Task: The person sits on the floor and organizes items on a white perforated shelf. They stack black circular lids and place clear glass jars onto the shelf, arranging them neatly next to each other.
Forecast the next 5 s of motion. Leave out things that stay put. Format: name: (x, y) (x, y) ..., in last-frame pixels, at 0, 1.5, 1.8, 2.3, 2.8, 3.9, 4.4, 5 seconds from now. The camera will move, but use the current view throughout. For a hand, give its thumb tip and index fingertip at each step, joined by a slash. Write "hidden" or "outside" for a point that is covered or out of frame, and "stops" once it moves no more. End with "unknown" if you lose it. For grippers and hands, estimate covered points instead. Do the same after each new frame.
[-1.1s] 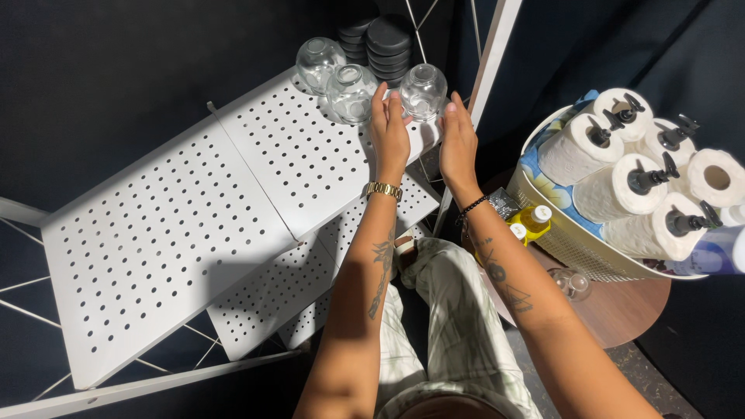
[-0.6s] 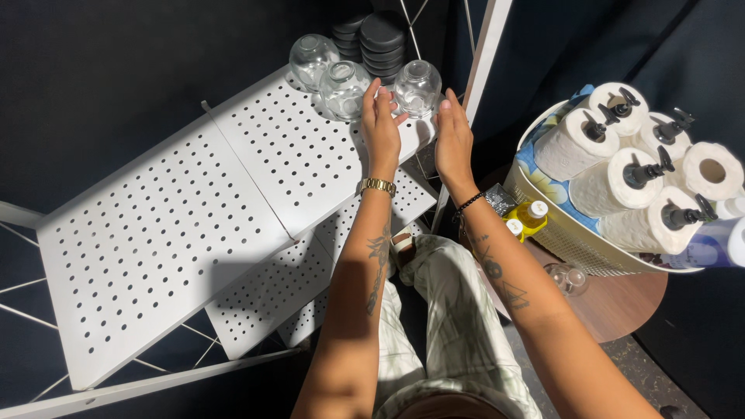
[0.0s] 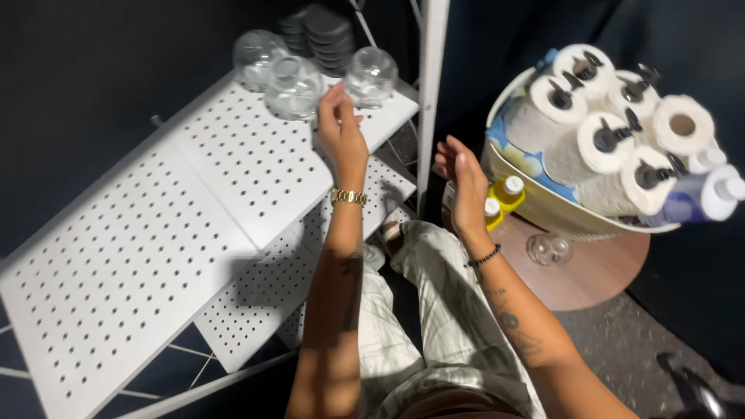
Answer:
clear glass jar: (548, 248) (537, 278) (527, 273) (416, 190) (329, 130) (321, 124) stops
left hand: (341, 100)/(339, 90) (534, 264)/(522, 266) (511, 270)/(511, 263) (393, 230)/(381, 190) (310, 152)/(302, 133) (306, 149)/(292, 135) (316, 161)/(279, 143) (455, 202)/(443, 179)
right hand: (462, 156)/(449, 140) (548, 289)/(559, 275) (528, 300)/(554, 268) (416, 223)/(456, 180) (337, 149)/(356, 112) (335, 147)/(350, 112) (398, 163)/(404, 128) (546, 209)/(557, 190)

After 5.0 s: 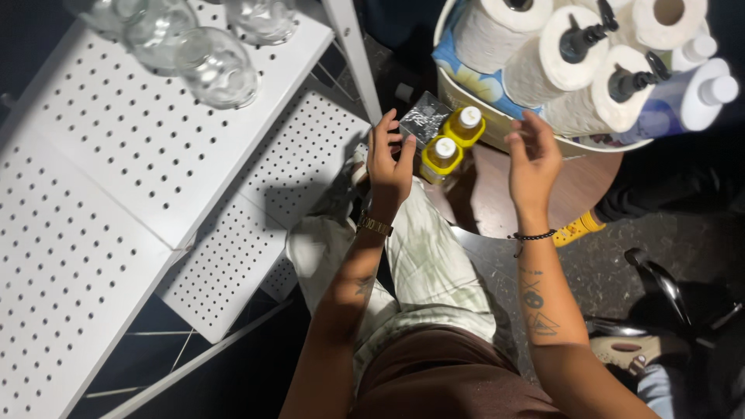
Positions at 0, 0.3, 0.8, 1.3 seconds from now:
yellow bottle with white cap: (439, 159) (439, 159) (448, 159) (453, 177)
left hand: (410, 140)/(393, 113) (450, 137)/(438, 115) (467, 151)/(441, 131) (463, 192)/(443, 155)
right hand: (513, 136)/(524, 111) (511, 161)/(520, 141) (445, 190)/(457, 163) (443, 207)/(463, 173)

